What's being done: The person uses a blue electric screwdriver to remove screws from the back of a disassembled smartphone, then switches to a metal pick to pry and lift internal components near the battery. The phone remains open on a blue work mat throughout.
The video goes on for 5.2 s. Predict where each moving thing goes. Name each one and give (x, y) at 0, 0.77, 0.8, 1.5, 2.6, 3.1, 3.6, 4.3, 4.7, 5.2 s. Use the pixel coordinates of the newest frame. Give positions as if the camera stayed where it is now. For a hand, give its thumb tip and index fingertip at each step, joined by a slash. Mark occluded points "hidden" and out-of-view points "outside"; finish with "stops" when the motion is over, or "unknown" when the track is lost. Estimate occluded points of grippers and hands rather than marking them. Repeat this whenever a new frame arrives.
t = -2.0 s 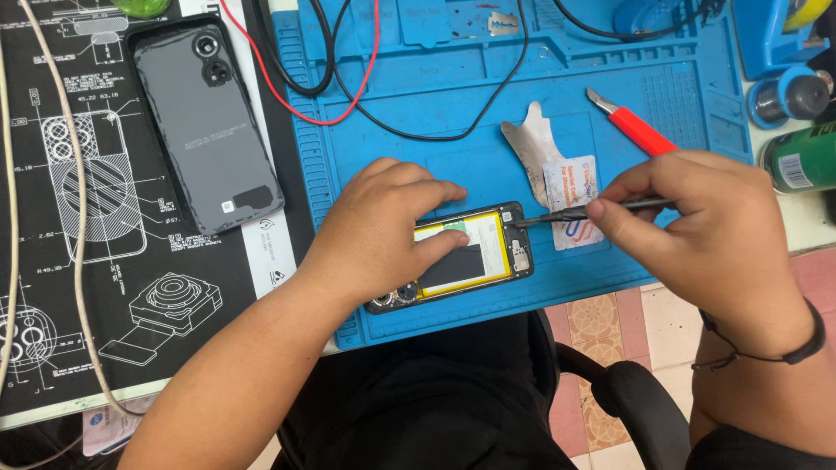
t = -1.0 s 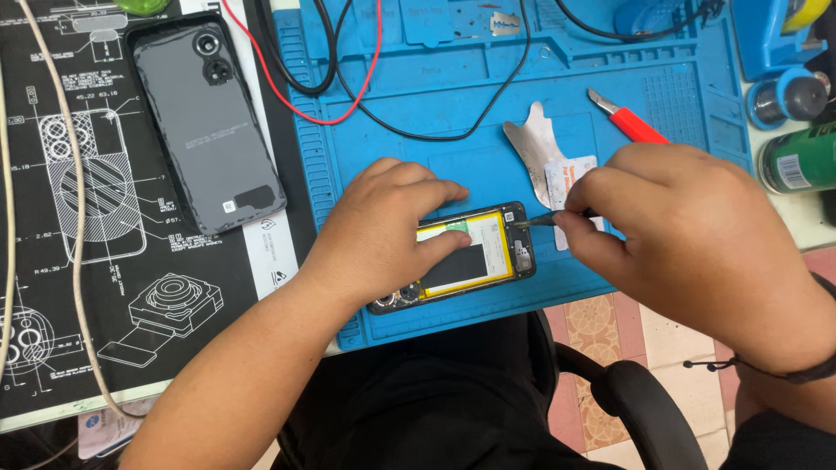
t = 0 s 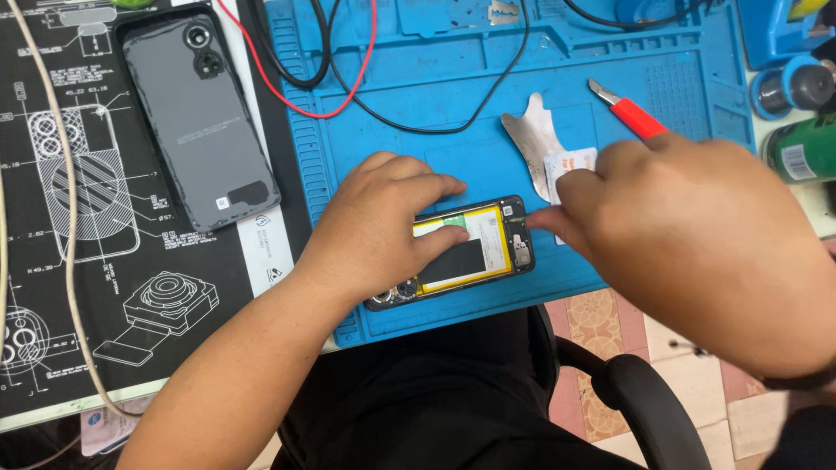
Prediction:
slim gray metal precision screwdriver: (538, 221) (530, 217) (540, 213) (603, 207) (537, 221) (578, 214) (581, 197) (594, 232) (550, 239) (555, 237)
left hand: (460, 238)/(458, 191) (460, 238)/(458, 192) (461, 238)/(458, 191) (461, 236)/(458, 190) (460, 237)/(457, 191) (461, 237)/(459, 191) (478, 231)/(474, 212) (468, 249)/(470, 197) (466, 249)/(465, 198) (462, 247)/(461, 196)
right hand: (566, 236)/(621, 221) (573, 223)/(542, 175) (574, 222)/(550, 164) (612, 215)/(620, 190) (582, 216)/(528, 203) (584, 245)/(560, 195) (594, 196)/(593, 182) (599, 228)/(616, 217) (570, 252)/(612, 237) (574, 245)/(525, 224)

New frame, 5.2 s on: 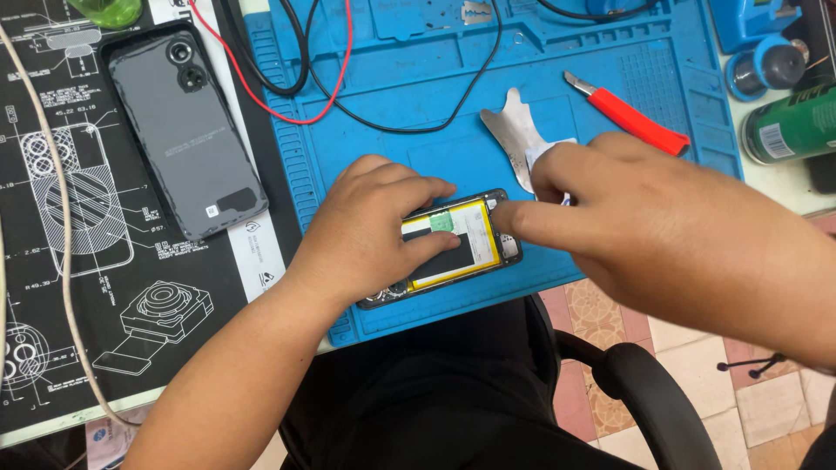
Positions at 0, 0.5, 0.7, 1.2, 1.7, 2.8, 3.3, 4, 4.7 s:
slim gray metal precision screwdriver: (543, 228) (548, 224) (572, 204) (565, 223) (600, 213) (549, 230) (559, 224) stops
left hand: (454, 244)/(450, 194) (453, 247)/(451, 196) (461, 251)/(463, 203) (458, 248)/(460, 203) (451, 237)/(450, 186) (451, 239)/(446, 189) (449, 236)/(444, 186) (452, 237)/(447, 187) (475, 248)/(469, 221)
right hand: (560, 233)/(511, 216) (552, 259)/(526, 195) (587, 215)/(583, 193) (574, 207)/(566, 208) (609, 210)/(622, 196) (586, 249)/(638, 246) (567, 250)/(549, 203) (600, 234)/(585, 219) (579, 217)/(589, 213)

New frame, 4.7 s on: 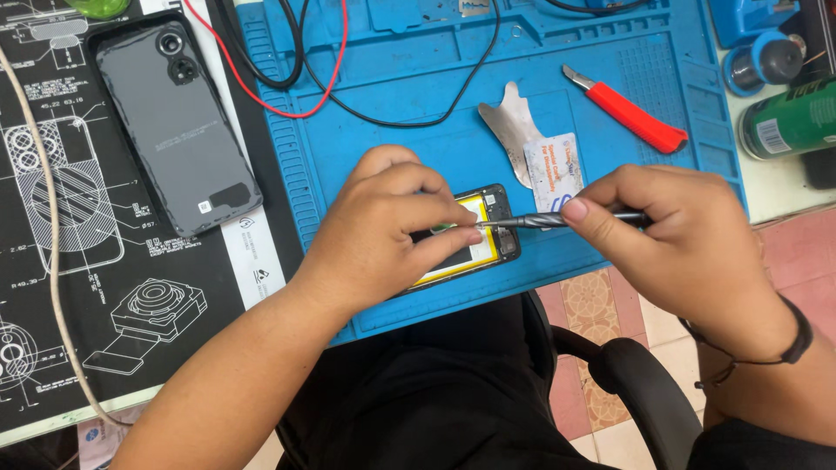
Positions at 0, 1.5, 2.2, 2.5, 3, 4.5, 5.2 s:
slim gray metal precision screwdriver: (562, 219) (553, 251) (552, 252) (554, 249) (586, 249) (572, 243) (549, 251)
left hand: (473, 244)/(466, 217) (453, 249)/(451, 200) stops
right hand: (577, 212)/(587, 209) (588, 262)/(549, 219) (586, 279)/(563, 230) (589, 263)/(575, 224) (603, 261)/(604, 238) (569, 269)/(564, 204) (586, 276)/(510, 245)

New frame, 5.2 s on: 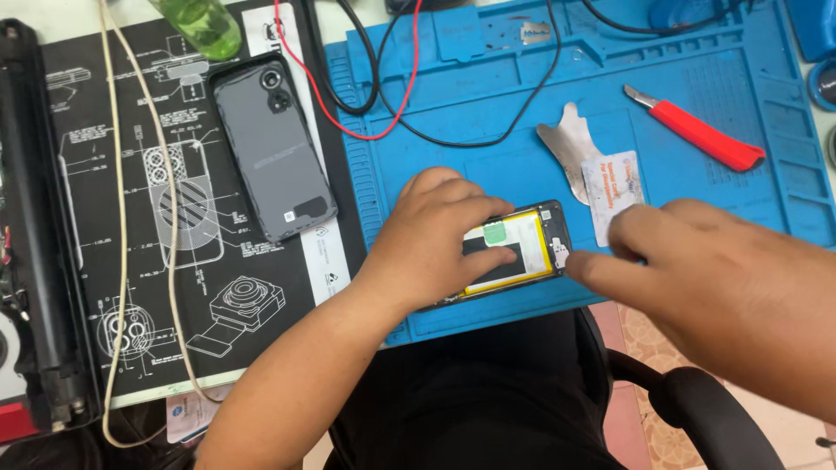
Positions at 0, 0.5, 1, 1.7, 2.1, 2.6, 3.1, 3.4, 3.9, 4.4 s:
slim gray metal precision screwdriver: (603, 268) (585, 272) (585, 272) (637, 263) (635, 265) (627, 248) (618, 234) (615, 228) (606, 217) (624, 218)
right hand: (643, 296)/(563, 260) (639, 294)/(600, 274) (620, 291)/(607, 254) (660, 247)/(659, 263) (662, 244)/(659, 264) (639, 237)/(641, 245) (637, 227)/(633, 234) (637, 222)/(628, 229) (637, 213)/(627, 235) (657, 207)/(646, 239)

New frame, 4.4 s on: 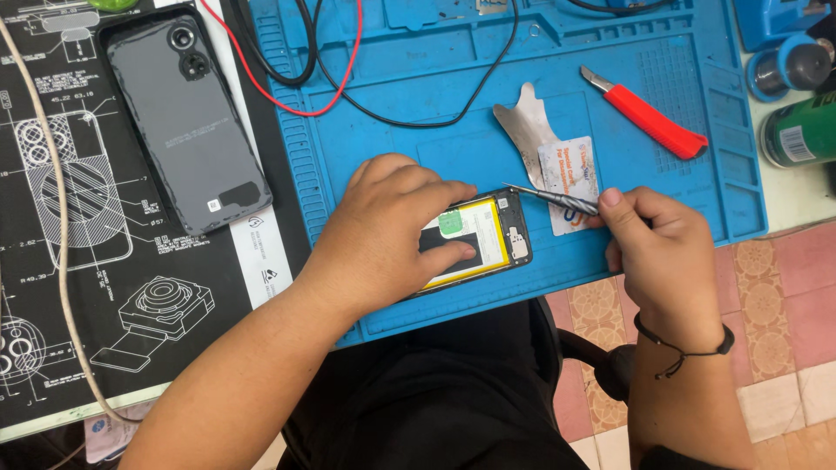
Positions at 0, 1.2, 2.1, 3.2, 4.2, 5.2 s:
slim gray metal precision screwdriver: (577, 204) (577, 235) (591, 250) (584, 252) (588, 251) (575, 236)
left hand: (465, 259)/(467, 197) (465, 241)/(468, 191) (454, 288)/(487, 198) (453, 289)/(482, 204) (454, 289)/(484, 204) (460, 293)/(482, 203)
right hand: (608, 193)/(597, 224) (598, 224)/(596, 234) (611, 235)/(615, 245) (603, 238)/(609, 247) (607, 239)/(610, 245) (596, 223)/(601, 235)

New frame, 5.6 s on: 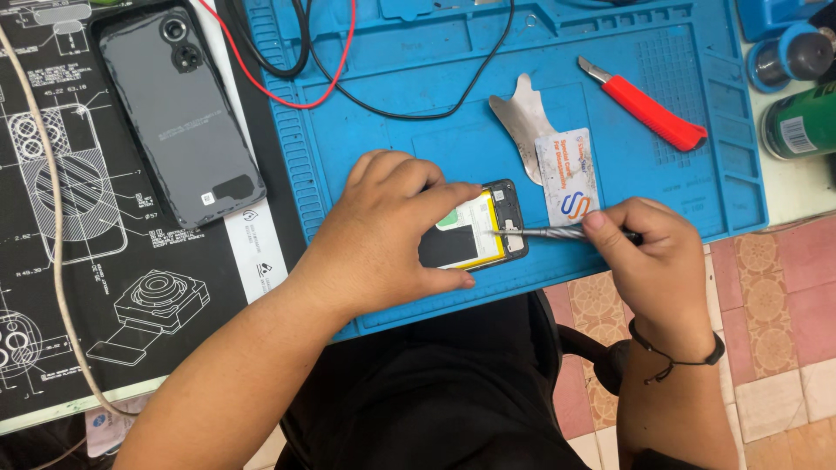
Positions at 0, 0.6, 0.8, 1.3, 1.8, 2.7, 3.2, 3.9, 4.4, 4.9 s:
slim gray metal precision screwdriver: (567, 234) (573, 232) (572, 229) (561, 230) (590, 206) (605, 194) (555, 224) (585, 194) (590, 199) (590, 201)
left hand: (463, 289)/(476, 194) (467, 283)/(472, 197) (467, 280)/(470, 195) (464, 246)/(471, 188) (471, 233)/(530, 172) (497, 230)/(526, 191) (493, 218)/(518, 179) (479, 185)/(515, 129) (494, 181)/(522, 142) (493, 181)/(526, 132)
right hand: (589, 219)/(591, 231) (593, 220)/(599, 232) (595, 216)/(603, 230) (584, 218)/(591, 231) (619, 196)/(609, 221) (651, 192)/(627, 211) (571, 203)/(575, 227) (621, 185)/(604, 213) (625, 191)/(609, 221) (626, 190)/(610, 220)

